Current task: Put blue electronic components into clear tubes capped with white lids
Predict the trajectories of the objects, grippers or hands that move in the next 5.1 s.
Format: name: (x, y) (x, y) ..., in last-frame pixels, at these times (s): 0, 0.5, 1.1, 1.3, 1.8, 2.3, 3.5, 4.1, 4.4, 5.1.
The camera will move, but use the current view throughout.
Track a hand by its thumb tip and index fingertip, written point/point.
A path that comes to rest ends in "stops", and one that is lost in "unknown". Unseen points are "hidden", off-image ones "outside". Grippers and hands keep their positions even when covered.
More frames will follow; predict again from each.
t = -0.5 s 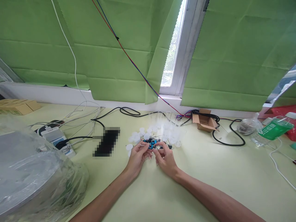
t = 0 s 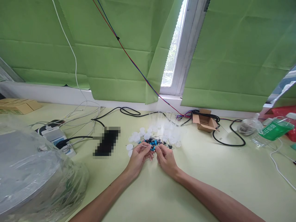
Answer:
right hand: (156, 147)/(157, 155) (159, 145)/(158, 155) (155, 149)/(155, 151) (156, 147)/(157, 155) (160, 145)/(159, 156) (155, 149)/(155, 150) (154, 149)/(155, 150) (158, 145)/(159, 156) (154, 150)/(155, 148) (157, 147)/(159, 159)

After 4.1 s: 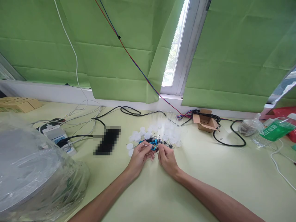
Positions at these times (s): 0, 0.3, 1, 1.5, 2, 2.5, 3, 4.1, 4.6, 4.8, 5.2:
right hand: (159, 145)/(159, 155) (154, 149)/(155, 147) (158, 146)/(159, 158) (155, 149)/(155, 148) (157, 146)/(159, 156) (159, 145)/(158, 153) (155, 149)/(155, 151) (159, 145)/(160, 157) (155, 149)/(155, 150) (156, 147)/(157, 155) (158, 145)/(160, 158)

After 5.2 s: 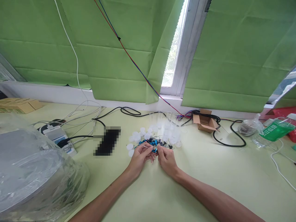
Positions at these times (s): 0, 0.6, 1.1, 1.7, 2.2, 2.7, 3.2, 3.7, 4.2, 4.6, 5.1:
right hand: (158, 145)/(160, 158) (154, 149)/(154, 150) (158, 146)/(159, 159) (156, 148)/(155, 149) (156, 148)/(156, 156) (159, 145)/(160, 159) (154, 150)/(155, 149) (157, 147)/(158, 158) (158, 146)/(157, 153) (154, 149)/(154, 151) (157, 147)/(159, 157)

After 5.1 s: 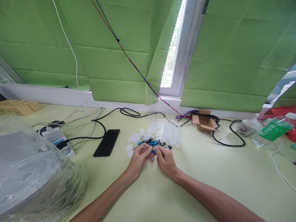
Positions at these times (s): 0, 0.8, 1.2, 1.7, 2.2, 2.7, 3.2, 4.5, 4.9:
left hand: (153, 147)/(151, 151) (153, 147)/(152, 148) (154, 148)/(152, 150) (153, 147)/(152, 151) (154, 147)/(153, 147) (154, 151)/(154, 149) (153, 154)/(154, 152) (154, 154)/(153, 150) (148, 151)/(151, 146)
right hand: (156, 148)/(159, 158) (153, 151)/(153, 154) (154, 150)/(157, 158) (155, 149)/(158, 159) (157, 147)/(155, 159) (149, 162)/(155, 171) (148, 164)/(152, 171) (162, 148)/(162, 150) (163, 149)/(161, 148)

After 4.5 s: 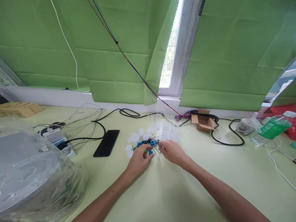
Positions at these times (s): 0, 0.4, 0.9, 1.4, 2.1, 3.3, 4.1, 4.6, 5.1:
clear tube with white lid: hidden hidden hidden hidden hidden (165, 132) (160, 139) (158, 151) (163, 156)
left hand: (153, 153)/(153, 150) (147, 151)/(150, 146) (142, 147)/(146, 144) (148, 151)/(152, 148) (150, 155)/(153, 150) (152, 153)/(153, 150) (151, 147)/(149, 145) (147, 143)/(147, 141) (150, 145)/(150, 143)
right hand: (161, 147)/(161, 149) (162, 148)/(160, 147) (160, 152)/(158, 149) (160, 150)/(159, 150) (163, 150)/(161, 151) (165, 136)/(164, 135) (165, 135)/(163, 139) (161, 138)/(161, 141) (153, 154)/(152, 143)

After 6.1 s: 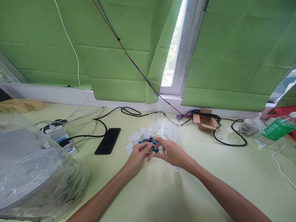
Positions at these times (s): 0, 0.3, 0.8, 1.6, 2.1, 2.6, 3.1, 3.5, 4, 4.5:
left hand: (152, 144)/(156, 147) (151, 143)/(155, 146) (152, 145)/(153, 148) (153, 144)/(155, 151) (155, 147)/(155, 151) stops

